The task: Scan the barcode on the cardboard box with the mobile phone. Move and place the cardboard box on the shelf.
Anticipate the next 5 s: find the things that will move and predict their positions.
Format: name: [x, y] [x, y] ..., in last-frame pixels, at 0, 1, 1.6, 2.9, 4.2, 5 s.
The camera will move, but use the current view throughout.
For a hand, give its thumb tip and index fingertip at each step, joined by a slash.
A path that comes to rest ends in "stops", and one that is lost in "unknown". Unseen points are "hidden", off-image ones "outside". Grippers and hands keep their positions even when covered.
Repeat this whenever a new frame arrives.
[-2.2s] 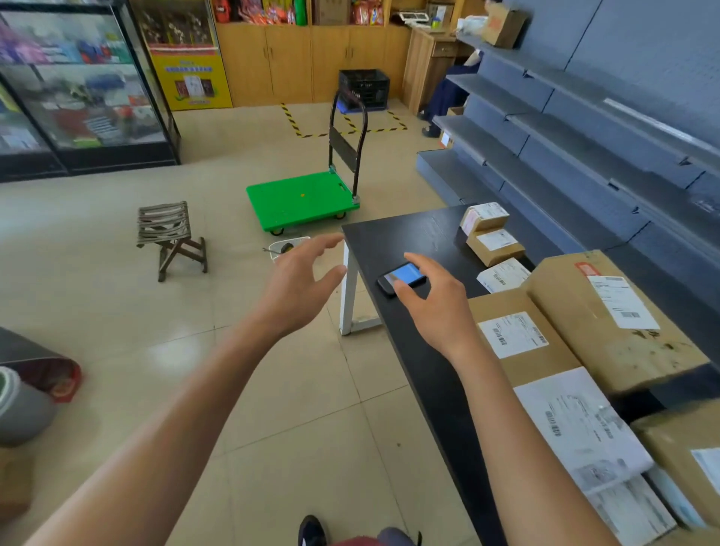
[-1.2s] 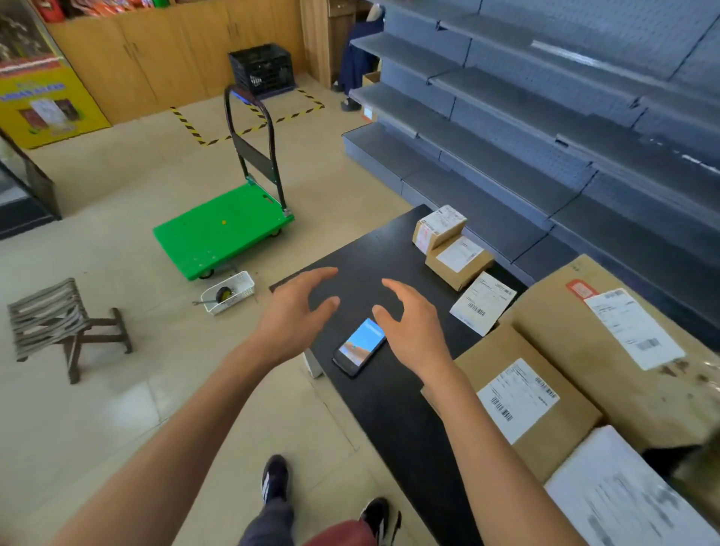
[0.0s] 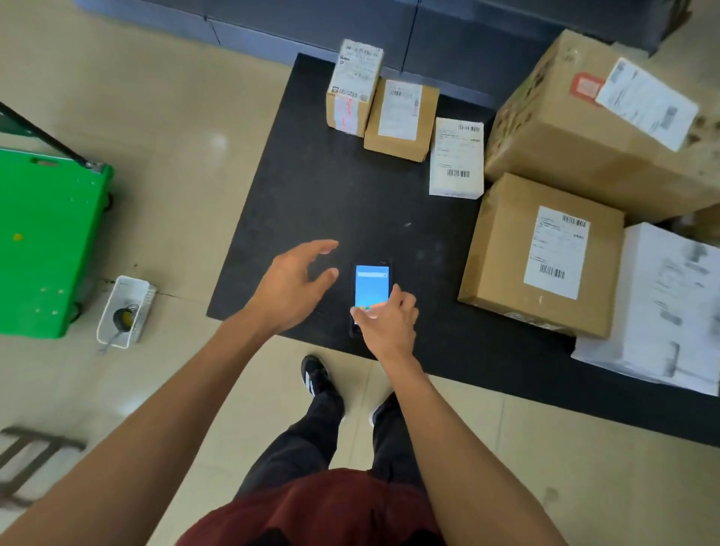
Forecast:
black mobile phone: [371, 293] [469, 273] [580, 329] [529, 346] [407, 298] [410, 289]
left hand: [334, 268]/[333, 241] [425, 275]/[425, 247] [537, 290]/[548, 264] [501, 301]/[513, 281] [351, 295]/[354, 270] [498, 296]/[518, 260]
right hand: [353, 308]/[396, 287] [437, 299]/[492, 269] [543, 350]/[587, 345] [498, 368]/[548, 351] [383, 314]/[428, 296] [555, 326]/[592, 298]

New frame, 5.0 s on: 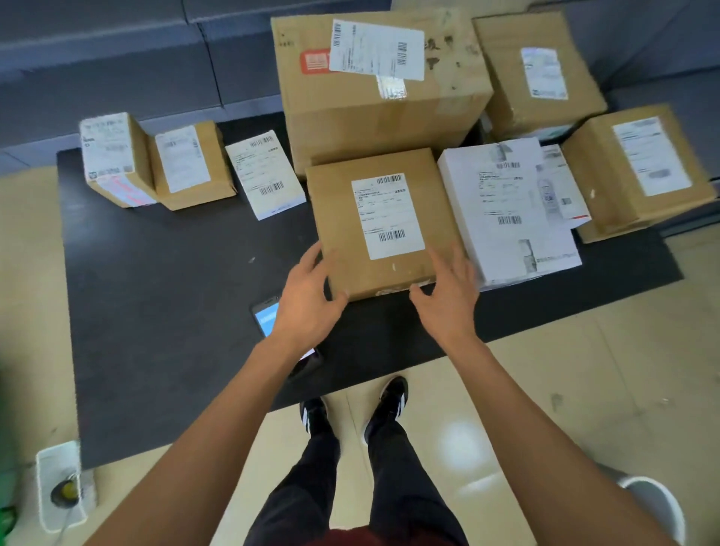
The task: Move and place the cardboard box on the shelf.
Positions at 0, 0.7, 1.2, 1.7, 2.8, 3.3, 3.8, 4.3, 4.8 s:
flat square brown cardboard box: [384, 223] [379, 231] [380, 226] [582, 159] outside outside outside outside outside
left hand: [343, 291]/[341, 249] [356, 294]/[333, 247] [339, 305]/[327, 252] [484, 269]/[495, 186] outside outside outside outside outside
right hand: [416, 285]/[432, 243] [409, 298]/[425, 249] [411, 307]/[441, 258] [566, 298]/[659, 244] outside outside outside outside outside

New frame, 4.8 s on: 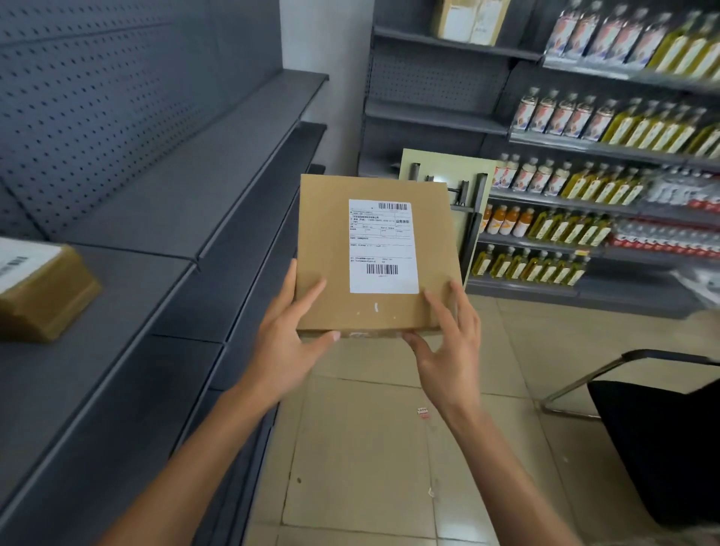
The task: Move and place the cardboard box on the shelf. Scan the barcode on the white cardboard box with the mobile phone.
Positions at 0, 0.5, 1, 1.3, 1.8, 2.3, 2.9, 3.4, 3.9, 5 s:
flat square brown cardboard box: [378, 254] [350, 198] [308, 152] [246, 145] [167, 161] [157, 167] [165, 161] [169, 161] [179, 158] hidden
left hand: [336, 336]/[322, 278] [317, 270]/[307, 221] [297, 217]/[276, 176] [248, 213]/[217, 174] [188, 224]/[144, 189] [183, 221]/[136, 198] [176, 218]/[132, 197] [178, 217]/[128, 204] [172, 241]/[111, 236] outside
right hand: [405, 334]/[427, 291] [374, 267]/[390, 230] [338, 206]/[343, 175] [287, 197]/[284, 164] [227, 206]/[214, 175] [207, 192]/[189, 175] [198, 190]/[182, 174] [199, 190]/[181, 170] [171, 222]/[132, 197] outside

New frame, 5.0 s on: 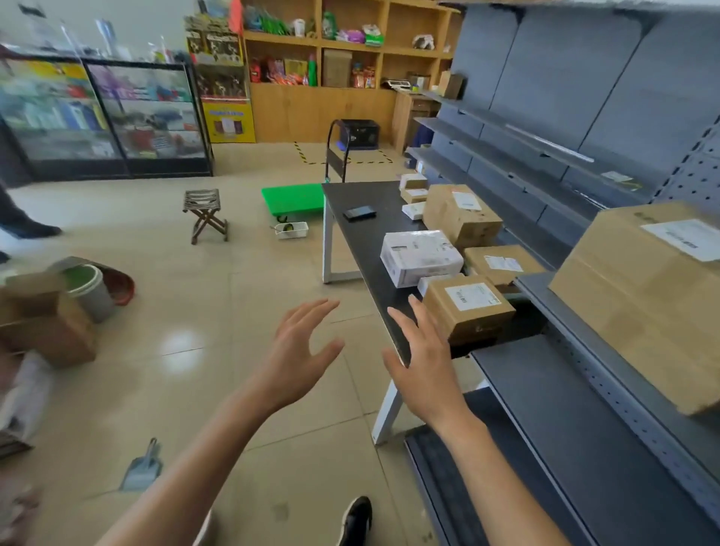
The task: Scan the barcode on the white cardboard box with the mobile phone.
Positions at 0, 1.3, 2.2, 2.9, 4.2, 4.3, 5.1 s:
black mobile phone: [360, 213] [360, 213] [360, 213] [360, 213] [363, 211] [363, 212] [381, 212]
left hand: [340, 337]/[336, 297] [302, 176]/[294, 153] [333, 142]/[331, 127] [349, 155]/[352, 146] [343, 191]/[350, 189] [343, 192]/[349, 189] [363, 187]/[371, 185]
right hand: [385, 345]/[390, 303] [328, 178]/[334, 158] [351, 149]/[359, 136] [366, 164]/[376, 158] [349, 208]/[373, 214] [350, 210]/[373, 215] [366, 210]/[389, 215]

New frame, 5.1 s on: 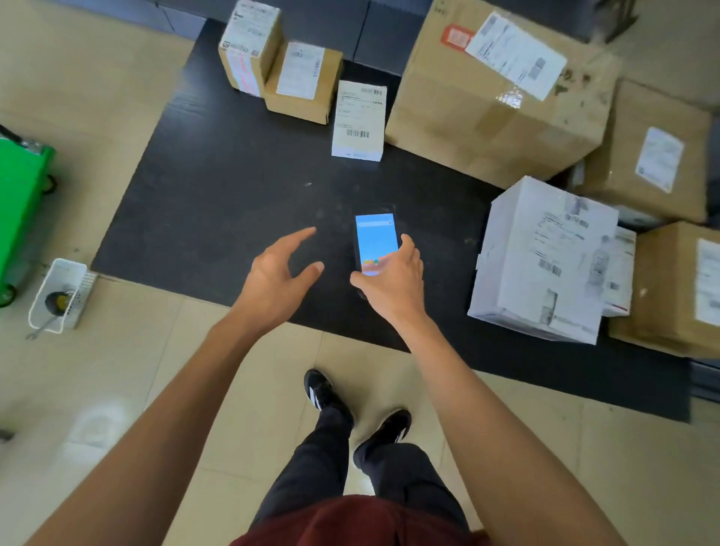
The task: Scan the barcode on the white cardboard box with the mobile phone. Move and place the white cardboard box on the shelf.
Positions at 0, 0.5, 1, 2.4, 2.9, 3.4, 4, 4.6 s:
black mobile phone: [377, 245] [537, 297] [559, 355] [403, 287] [393, 280] [395, 282] [389, 280] [389, 280]
left hand: [317, 261]/[310, 226] [464, 285]/[467, 244] [517, 327]/[530, 286] [359, 291]/[362, 257] [345, 278]/[348, 248] [363, 268]/[368, 240] [486, 303]/[494, 265] [510, 318]/[516, 265]
right hand: [350, 275]/[400, 236] [509, 330]/[552, 308] [542, 378]/[581, 365] [381, 318]/[430, 284] [368, 301]/[419, 279] [379, 301]/[421, 286] [539, 335]/[559, 314] [539, 338]/[573, 307]

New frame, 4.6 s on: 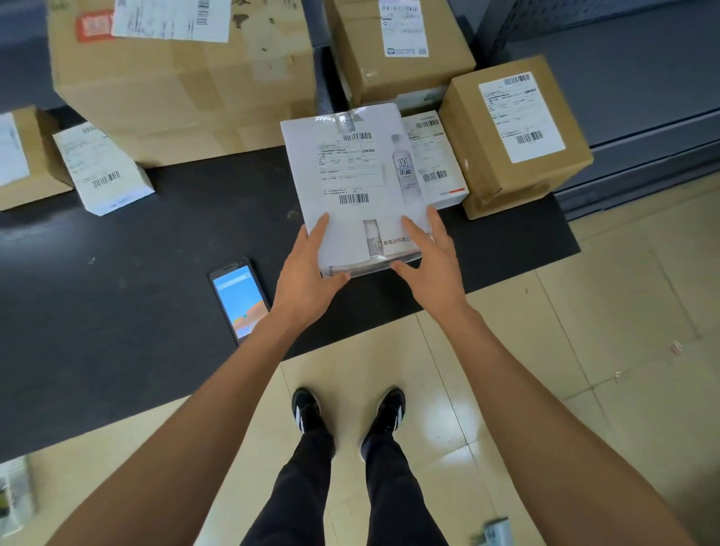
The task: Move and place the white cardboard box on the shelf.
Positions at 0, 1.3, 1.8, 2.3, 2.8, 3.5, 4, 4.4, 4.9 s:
white cardboard box with bottle picture: [360, 189] outside outside outside outside outside outside outside outside
left hand: [348, 270]/[322, 216] [622, 340]/[693, 227] outside outside outside outside outside outside outside
right hand: [395, 268]/[406, 220] [693, 381]/outside outside outside outside outside outside outside outside

